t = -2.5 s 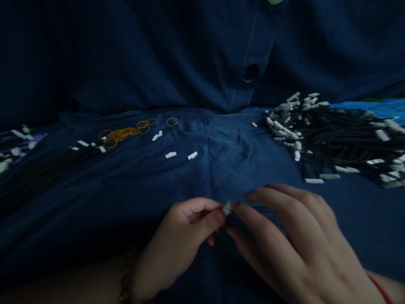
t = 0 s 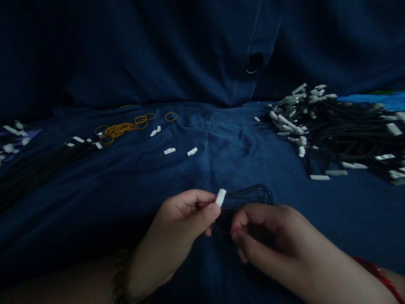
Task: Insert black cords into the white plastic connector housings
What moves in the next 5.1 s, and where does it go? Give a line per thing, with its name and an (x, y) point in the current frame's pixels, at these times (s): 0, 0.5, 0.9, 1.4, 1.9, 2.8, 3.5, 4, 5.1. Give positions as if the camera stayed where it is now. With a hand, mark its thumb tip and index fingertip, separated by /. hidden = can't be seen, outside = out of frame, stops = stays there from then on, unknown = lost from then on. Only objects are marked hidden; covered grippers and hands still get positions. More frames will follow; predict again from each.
black cord bundle with white connectors: (239, 201) (248, 212) (248, 209) (235, 211) (234, 212) (235, 214) (238, 216) (239, 215) (245, 206)
left hand: (220, 204)/(224, 206) (217, 197)/(221, 200) (219, 199)/(222, 202) (226, 210)/(235, 211) (227, 212)/(233, 215) (230, 216)/(233, 217) (233, 218)/(234, 217) (233, 218)/(235, 214) (215, 197)/(221, 199)

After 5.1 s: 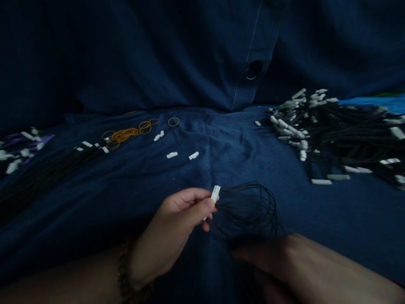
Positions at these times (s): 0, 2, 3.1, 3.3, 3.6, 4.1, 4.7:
black cord bundle with white connectors: (244, 209) (239, 210) (232, 213) (232, 213) (234, 213) stops
left hand: (215, 200)/(220, 202) (217, 202)/(223, 208) (217, 209)/(225, 214) (218, 209)/(225, 215) (223, 212)/(231, 218) stops

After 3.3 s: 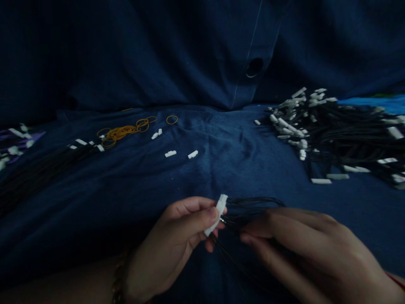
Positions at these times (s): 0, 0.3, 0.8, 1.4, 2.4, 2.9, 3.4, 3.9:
left hand: (219, 210)/(227, 216) (225, 213)/(233, 219) (224, 210)/(230, 217) (225, 213)/(233, 219) (232, 218)/(240, 217) (226, 214)/(236, 221) (224, 214)/(234, 220) (227, 216)/(236, 225)
right hand: (255, 242)/(241, 247) (258, 237)/(251, 247) (258, 246)/(250, 255) (247, 243)/(245, 250) (248, 246)/(239, 253) (256, 242)/(251, 253) (258, 249)/(242, 246) (253, 245)/(240, 247)

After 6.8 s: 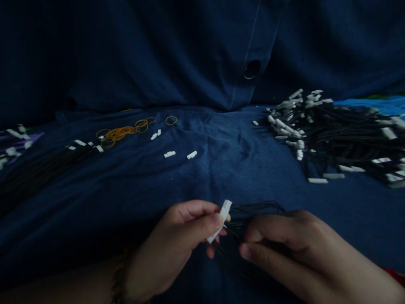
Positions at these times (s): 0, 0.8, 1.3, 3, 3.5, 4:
left hand: (224, 214)/(230, 222) (229, 222)/(239, 217) (230, 221)/(237, 220) (225, 213)/(229, 209) (222, 213)/(228, 210) (225, 229)/(234, 229)
right hand: (245, 247)/(252, 272) (239, 237)/(236, 258) (257, 252)/(244, 221) (308, 126)/(310, 112) (320, 103)/(324, 98) (322, 94)/(322, 88)

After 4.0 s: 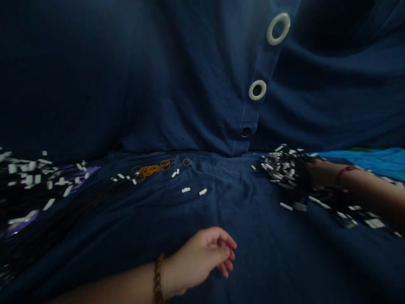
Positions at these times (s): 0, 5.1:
left hand: (230, 252)/(238, 253) (121, 171)/(120, 169)

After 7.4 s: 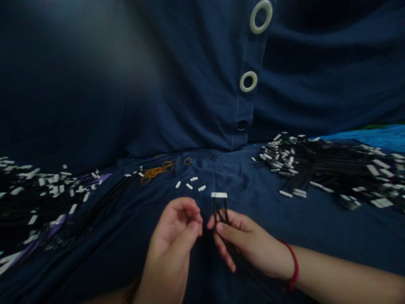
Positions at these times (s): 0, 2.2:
black cord bundle with one white connector: (221, 215) (222, 252)
left hand: (195, 223)/(194, 212) (212, 228)/(213, 219)
right hand: (215, 225)/(209, 228) (207, 193)/(205, 191)

